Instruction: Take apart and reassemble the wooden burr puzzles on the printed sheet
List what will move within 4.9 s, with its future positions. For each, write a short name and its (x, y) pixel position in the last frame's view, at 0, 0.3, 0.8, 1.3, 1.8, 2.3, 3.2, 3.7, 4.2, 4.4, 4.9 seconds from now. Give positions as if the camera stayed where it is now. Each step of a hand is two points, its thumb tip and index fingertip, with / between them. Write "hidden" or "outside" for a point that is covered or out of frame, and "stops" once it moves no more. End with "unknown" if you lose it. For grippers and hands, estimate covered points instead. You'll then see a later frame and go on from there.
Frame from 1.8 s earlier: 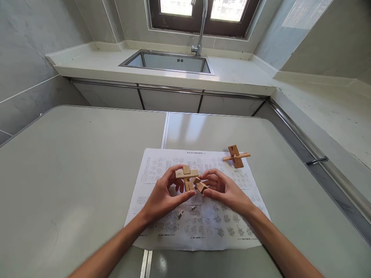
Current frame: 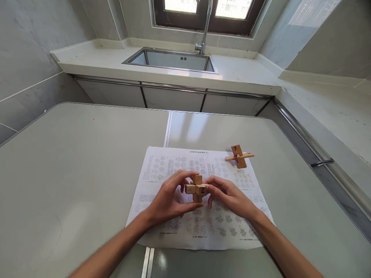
light wooden burr puzzle: (197, 189) (197, 189) (204, 177) (220, 162) (224, 160) stops
left hand: (201, 205)/(200, 176) (201, 205)/(201, 175) (202, 200)/(195, 172) (202, 196)/(196, 176) (200, 193)/(198, 180) (199, 191)/(199, 187) (197, 189)/(199, 187) (198, 188)/(197, 191) stops
right hand: (206, 186)/(201, 190) (206, 187)/(201, 192) (212, 175)/(215, 191) (223, 164)/(222, 169) (230, 161)/(227, 165) (206, 181)/(205, 183) (198, 186)/(199, 192) (195, 188)/(197, 193) stops

